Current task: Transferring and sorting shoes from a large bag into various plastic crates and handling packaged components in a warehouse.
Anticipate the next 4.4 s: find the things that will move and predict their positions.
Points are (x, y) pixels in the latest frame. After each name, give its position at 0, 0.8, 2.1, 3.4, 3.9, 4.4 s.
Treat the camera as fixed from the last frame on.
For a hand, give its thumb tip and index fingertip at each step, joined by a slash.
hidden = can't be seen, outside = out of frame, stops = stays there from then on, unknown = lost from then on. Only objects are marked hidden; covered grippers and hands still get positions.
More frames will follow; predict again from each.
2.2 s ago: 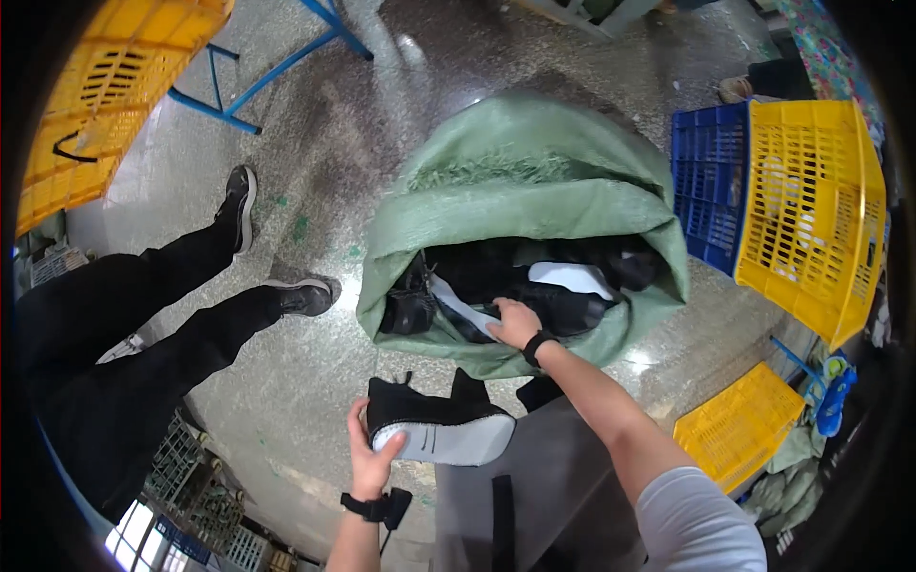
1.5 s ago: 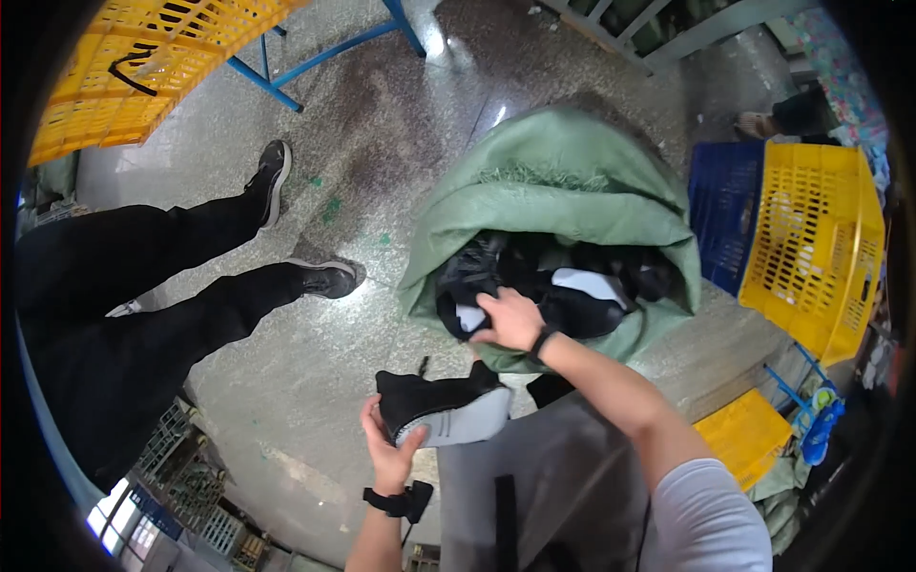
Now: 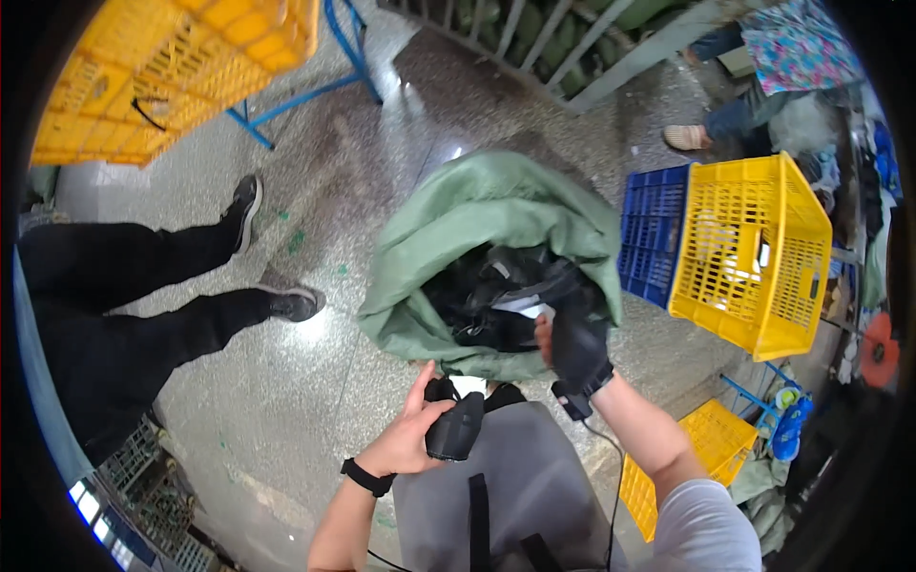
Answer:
black shoe upper with marked white sole: (454, 419) (587, 290) hidden hidden hidden hidden
black shoe upper with white sole: (575, 326) (781, 380) hidden hidden (769, 251) (769, 251)
black shoe upper with white sole: hidden hidden (484, 314) (569, 349) (549, 382) (407, 416)
left hand: (450, 454)/(456, 403) (440, 345)/(389, 158) (450, 353)/(420, 290) (494, 353)/(478, 323) (457, 365)/(453, 373) (391, 401)/(391, 395)
right hand: (561, 313)/(542, 316) (760, 386)/(763, 390) (521, 320)/(519, 304) (644, 347)/(623, 338) (636, 355)/(607, 358) (480, 335)/(477, 320)

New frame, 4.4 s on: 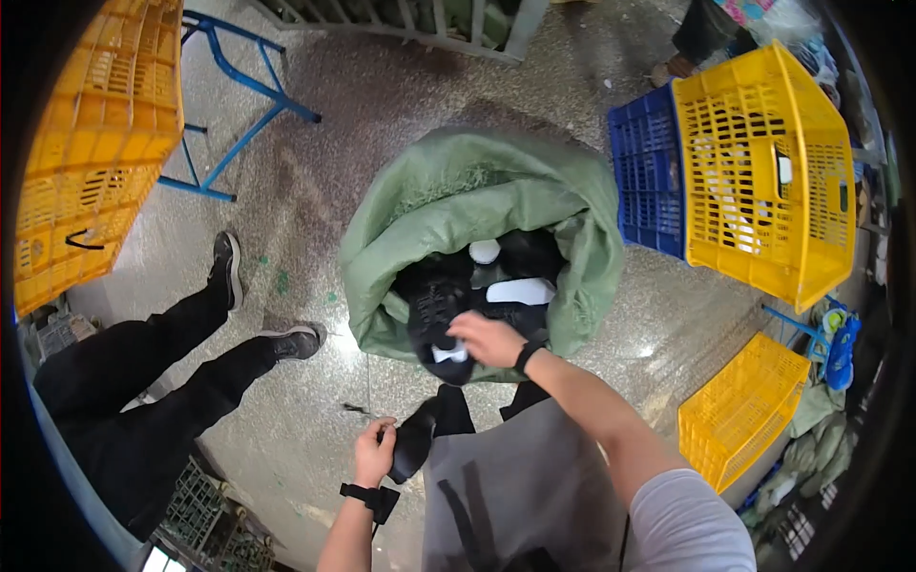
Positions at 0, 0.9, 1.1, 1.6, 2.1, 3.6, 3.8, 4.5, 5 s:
black shoe upper with white sole: (414, 440) (440, 452) (438, 478) hidden hidden hidden hidden hidden hidden
black shoe upper with white sole: (438, 317) (542, 351) (566, 329) (771, 174) (771, 174) (771, 174) (771, 174) (771, 174) hidden
black shoe upper with white sole: hidden hidden hidden hidden hidden (469, 324) (450, 335) (97, 473) hidden
black shoe upper with white sole: hidden hidden hidden (522, 298) (522, 298) (541, 301) (574, 287) (721, 264) (783, 168)
left hand: (392, 429)/(393, 421) (466, 402)/(450, 364) (462, 409)/(451, 411) unknown
right hand: (473, 340)/(464, 325) (649, 328)/(625, 326) (721, 337)/(700, 331) (818, 314)/(807, 301) (528, 351)/(522, 348) (549, 342)/(527, 326) (594, 302)/(590, 263) (809, 329)/(801, 287) (687, 327)/(681, 309)

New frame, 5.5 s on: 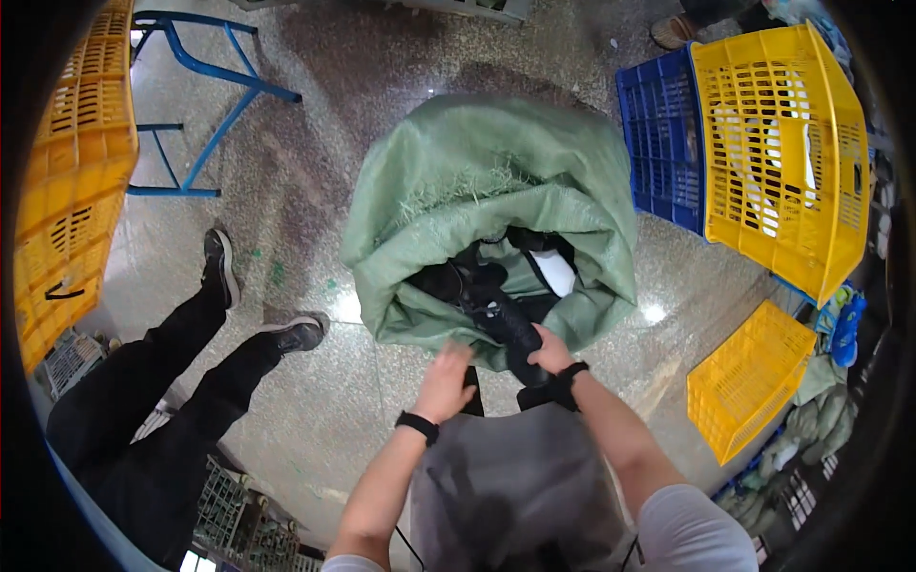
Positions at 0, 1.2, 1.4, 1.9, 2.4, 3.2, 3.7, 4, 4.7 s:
green woven sack: (490, 233) (490, 233) (490, 233) (493, 247) (551, 268) stops
black shoe upper with white sole: (508, 332) (478, 377) (459, 389) (578, 331) (597, 329) (617, 403) (661, 521) (649, 501) (655, 518)
black shoe upper with white sole: (438, 280) (438, 280) (438, 280) (438, 280) (446, 274) (488, 367) outside hidden hidden
left hand: (473, 389)/(471, 353) (405, 406)/(395, 372) (384, 412)/(381, 391) (504, 368)/(503, 351) (457, 300)/(450, 281) (423, 326)/(427, 306) outside/(495, 477) outside/(436, 510) outside/(172, 445)
right hand: (531, 358)/(532, 326) (547, 346)/(540, 341) (528, 364)/(530, 349) (570, 363)/(591, 317) (597, 359)/(615, 327) (619, 421)/(617, 371) (742, 460)/(694, 431) (769, 446)/(730, 404) (790, 452)/(760, 394)

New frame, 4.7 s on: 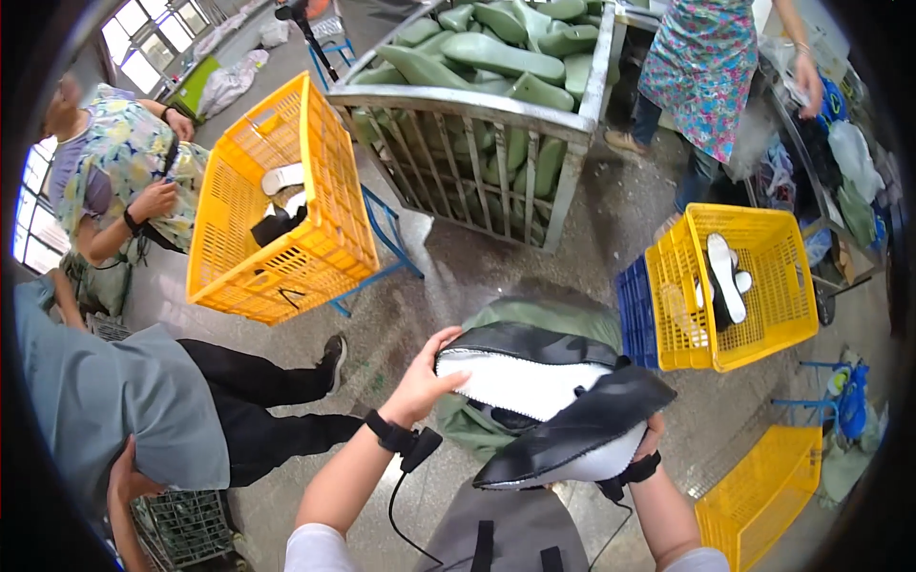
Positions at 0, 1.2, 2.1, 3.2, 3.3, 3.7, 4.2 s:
green woven sack: (544, 322) (544, 322) (535, 346) (543, 353) stops
black shoe upper with white sole: (580, 433) (726, 291) hidden hidden hidden hidden hidden
black shoe upper with white sole: (522, 372) (247, 121) hidden hidden hidden hidden hidden
black shoe upper with white sole: hidden hidden hidden (513, 358) (519, 352) (479, 333) (498, 360)
left hand: (467, 379)/(454, 332) (389, 351)/(394, 335) (469, 340)/(469, 320) (465, 335)/(474, 336) (464, 339)/(469, 340) (438, 348)/(437, 336) (495, 359)/(490, 346)
right hand: (653, 406)/(622, 382) (660, 395)/(655, 391) (608, 340)/(607, 321) (557, 349)/(553, 341) (561, 343)/(560, 335) (518, 381)/(514, 372) (608, 372)/(606, 369)

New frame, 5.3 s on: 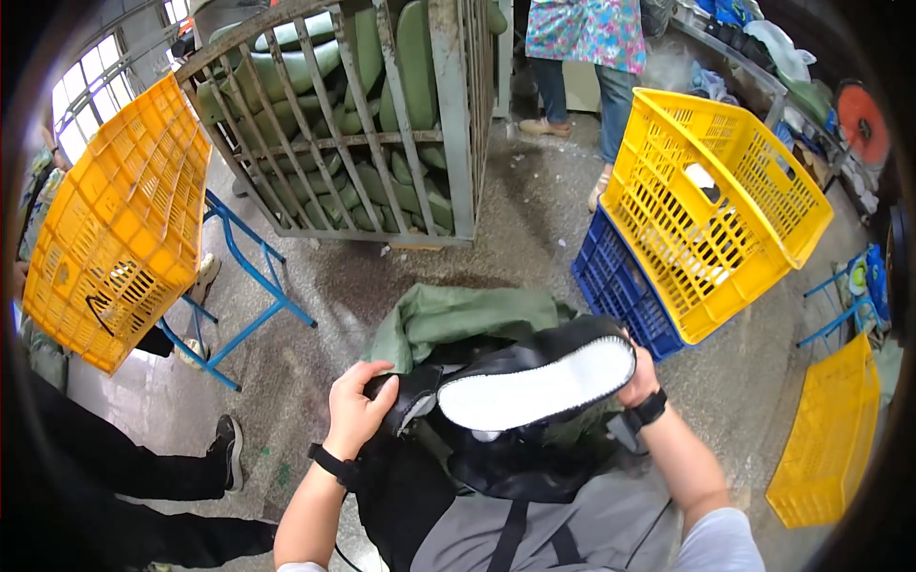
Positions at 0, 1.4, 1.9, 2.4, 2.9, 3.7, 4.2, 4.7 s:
green woven sack: (479, 350) (479, 350) (479, 350) (488, 384) (534, 378) stops
black shoe upper with white sole: (537, 379) (765, 204) hidden hidden hidden hidden hidden hidden
black shoe upper with white sole: hidden (504, 413) (504, 413) (497, 395) (481, 403) (542, 421) (543, 421) (573, 425)
right hand: (621, 328)/(601, 323) (809, 291)/(805, 265) (779, 287)/(778, 275) (500, 437)/(517, 417) (472, 434)/(494, 408) (614, 428)/(612, 384) (647, 436)/(629, 360) (680, 380)/(636, 376)

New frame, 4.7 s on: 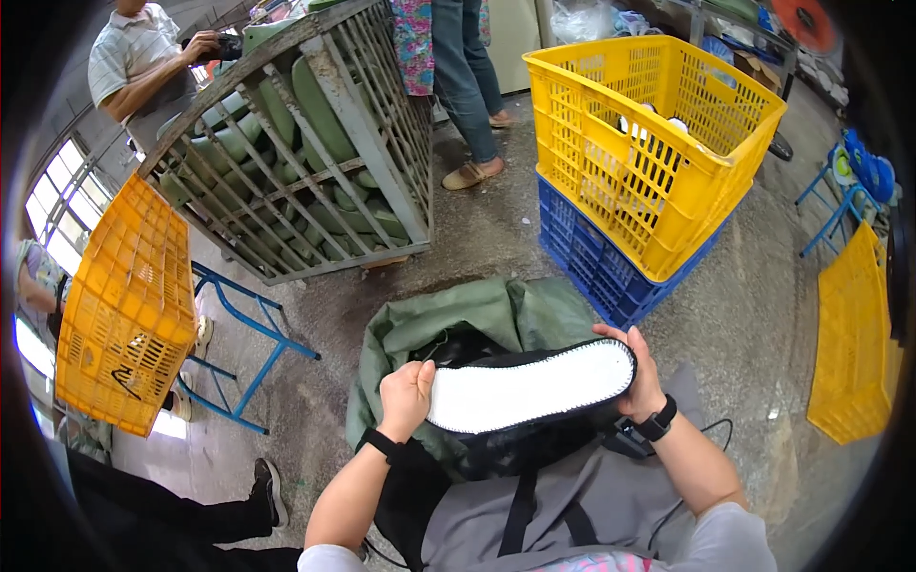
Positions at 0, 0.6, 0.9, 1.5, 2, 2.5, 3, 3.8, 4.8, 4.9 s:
green woven sack: (472, 343) (472, 343) (472, 343) (472, 343) (472, 343) (472, 343) (472, 343) (472, 343) (463, 369) (469, 367)
black shoe upper with white sole: (530, 388) (565, 381) (623, 339) (629, 335) (611, 342) (596, 311) (657, 130) hidden hidden hidden
black shoe upper with white sole: (437, 390) (437, 390) (437, 390) (437, 390) (447, 384) (397, 344) (55, 255) hidden hidden hidden
black shoe upper with white sole: hidden hidden hidden hidden hidden hidden hidden (453, 402) (452, 396) (464, 384)
left hand: (432, 362)/(422, 378) (498, 367)/(490, 364) (528, 392)/(518, 363) (530, 388)/(516, 381) (417, 370)/(422, 359) (266, 354)/(299, 335) (61, 294)/(55, 285) (375, 364)/(381, 355) (403, 391)/(390, 377) (405, 388)/(393, 376)
right hand: (640, 321)/(598, 327) (634, 340)/(628, 335) (694, 301)/(691, 295) (684, 323)/(683, 320) (636, 343)/(636, 336) (650, 257)/(636, 266) (792, 139)/(773, 135) (538, 364)/(525, 353) (475, 398)/(475, 385) (491, 385)/(488, 373)

